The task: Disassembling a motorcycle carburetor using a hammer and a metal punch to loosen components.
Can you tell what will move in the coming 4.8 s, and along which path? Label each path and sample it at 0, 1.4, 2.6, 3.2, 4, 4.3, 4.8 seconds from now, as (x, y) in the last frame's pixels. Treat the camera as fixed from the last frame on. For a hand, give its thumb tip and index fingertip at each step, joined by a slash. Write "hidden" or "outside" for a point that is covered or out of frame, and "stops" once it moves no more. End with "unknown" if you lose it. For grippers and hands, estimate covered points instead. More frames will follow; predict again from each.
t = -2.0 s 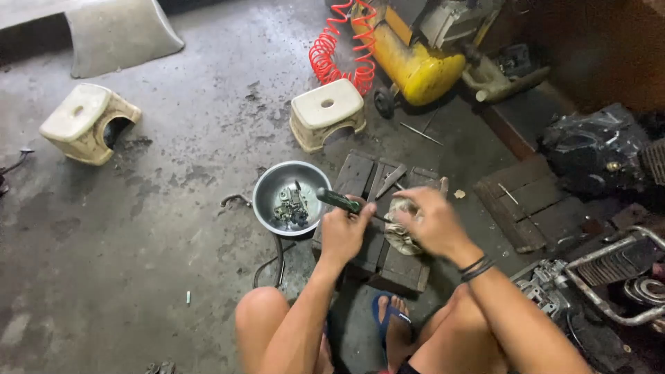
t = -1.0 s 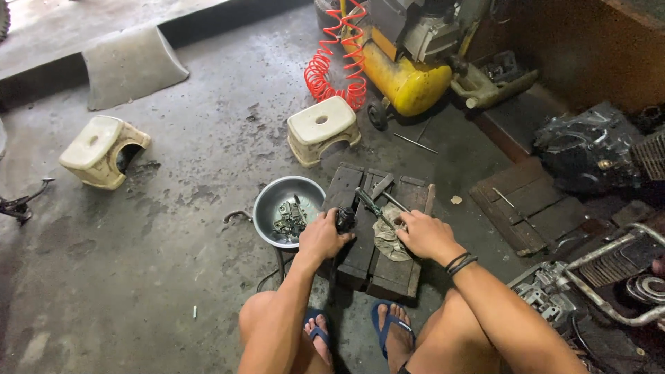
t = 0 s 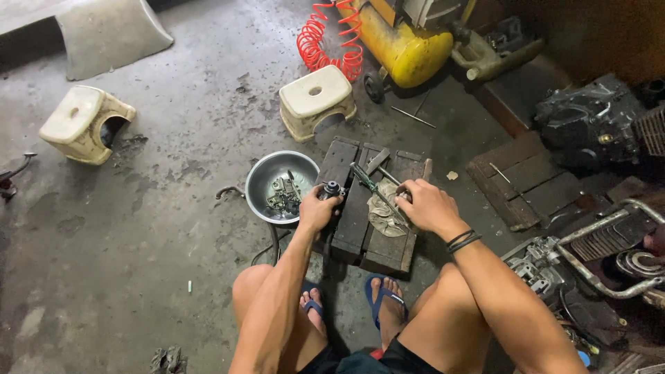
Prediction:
black carburetor part with bracket and hose: (331, 192) (326, 198) (361, 221) (349, 226) (366, 233) (361, 237) (371, 243)
left hand: (348, 202)/(332, 188) (339, 245)/(331, 236) (375, 258)/(344, 197) (360, 259)/(337, 207) (362, 266)/(352, 218) (362, 263)/(351, 217) (360, 280)/(357, 224)
right hand: (399, 200)/(401, 192) (316, 214)/(319, 184) (366, 229)/(367, 206) (357, 211)/(356, 200) (381, 223)/(373, 216) (378, 225)/(372, 223) (388, 229)/(379, 228)

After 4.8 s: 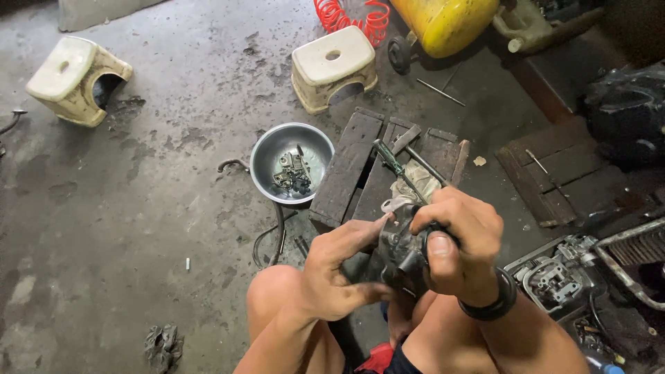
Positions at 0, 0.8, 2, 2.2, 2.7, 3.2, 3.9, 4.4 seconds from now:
black carburetor part with bracket and hose: (406, 247) (396, 237) (406, 237) (406, 237) (411, 238) (412, 233) (408, 231) (364, 231)
left hand: (390, 295)/(386, 220) (394, 285)/(375, 219) (393, 266)/(387, 214) (398, 266)/(385, 213) (401, 267)/(386, 214) (409, 271)/(388, 211) (407, 270)/(387, 208) (334, 211)/(368, 213)
right hand: (437, 234)/(417, 228) (418, 212)/(403, 219) (413, 238)/(409, 222) (413, 238)/(410, 222) (423, 236)/(414, 221) (424, 230)/(414, 210) (441, 222)/(413, 211) (375, 265)/(357, 240)

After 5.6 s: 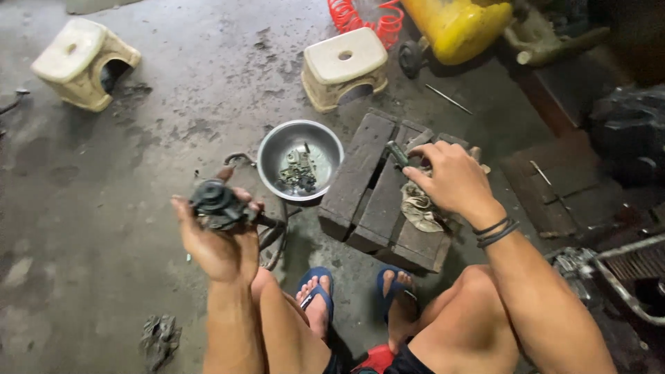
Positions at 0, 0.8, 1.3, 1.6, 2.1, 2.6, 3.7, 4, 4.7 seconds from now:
black carburetor part with bracket and hose: (219, 206) (303, 226) (317, 235) (322, 233) (329, 231) (338, 225) (328, 209) (327, 210) (304, 220)
left hand: (170, 200)/(225, 169) (272, 218)/(310, 190) (296, 233)/(325, 198) (300, 238)/(325, 196) (301, 238)/(325, 185) (316, 250)/(327, 186) (312, 225)/(320, 179) (309, 225)/(318, 181) (276, 217)/(316, 177)
right hand: (407, 171)/(413, 156) (317, 251)/(319, 201) (334, 255)/(332, 212) (342, 254)/(336, 214) (349, 251)/(342, 209) (362, 237)/(359, 200) (348, 232)/(348, 230) (348, 231)/(347, 230) (357, 230)/(354, 218)

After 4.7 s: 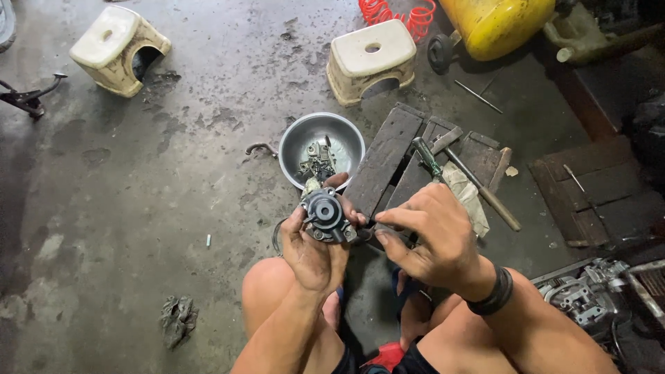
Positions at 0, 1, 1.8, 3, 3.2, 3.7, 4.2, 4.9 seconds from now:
black carburetor part with bracket and hose: (326, 215) (331, 205) (351, 205) (386, 228) (389, 224) (390, 228) (396, 235) (387, 216)
left hand: (299, 211)/(340, 173) (305, 194)/(342, 174) (327, 189)/(359, 177) (341, 219)/(387, 180) (357, 216)/(385, 174) (363, 220)/(395, 189) (374, 217)/(408, 201) (365, 212)/(378, 177)
right hand: (382, 229)/(379, 217) (381, 224)/(381, 202) (381, 219)/(381, 204) (377, 251)/(380, 211) (385, 240)/(388, 208) (387, 238)/(397, 220) (397, 249)/(407, 229) (376, 216)/(392, 208)

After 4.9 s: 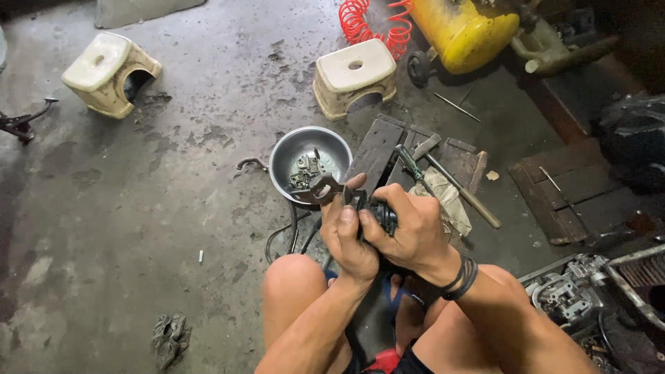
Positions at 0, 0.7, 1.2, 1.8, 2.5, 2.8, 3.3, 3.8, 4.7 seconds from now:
black carburetor part with bracket and hose: (370, 213) (421, 191) (418, 187) (414, 188) (417, 187) (410, 182) (389, 184) (363, 187) (354, 185)
left hand: (349, 209)/(360, 177) (396, 212)/(385, 179) (393, 214)/(389, 193) (389, 208)/(387, 192) (390, 205)/(389, 189) (404, 228)/(386, 192) (394, 254)/(381, 225) (391, 245)/(355, 242) (346, 244)/(344, 238)
right hand: (360, 214)/(375, 206) (442, 171)/(424, 168) (437, 166)/(419, 168) (432, 164)/(420, 167) (431, 168)/(424, 165) (403, 178)/(410, 162) (371, 169)/(398, 168) (348, 172)/(375, 170) (358, 184)/(353, 165)

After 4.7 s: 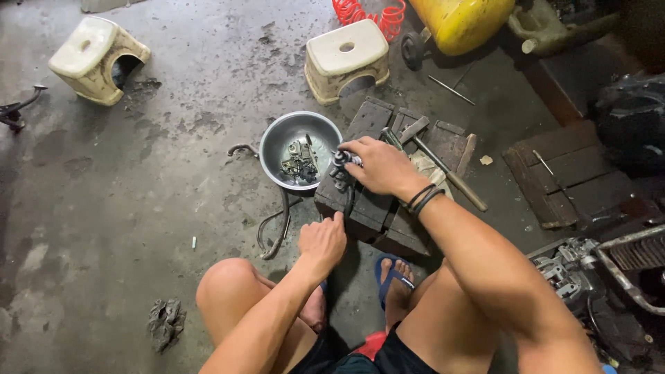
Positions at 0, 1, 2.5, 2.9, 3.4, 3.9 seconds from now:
black carburetor part with bracket and hose: (344, 169) (354, 171) stops
metal hammer: (442, 166) (428, 153) (423, 165) (417, 160) (419, 155) (402, 170)
left hand: (337, 229)/(336, 223) (352, 185)/(342, 177) (349, 187)/(345, 178) (349, 187)/(348, 178) (352, 190)/(349, 182) (355, 191)/(349, 183)
right hand: (346, 167)/(342, 149) (403, 156)/(415, 145) (434, 181)/(436, 175) (427, 173)/(425, 180) (432, 171)/(428, 178) (413, 183)/(417, 195)

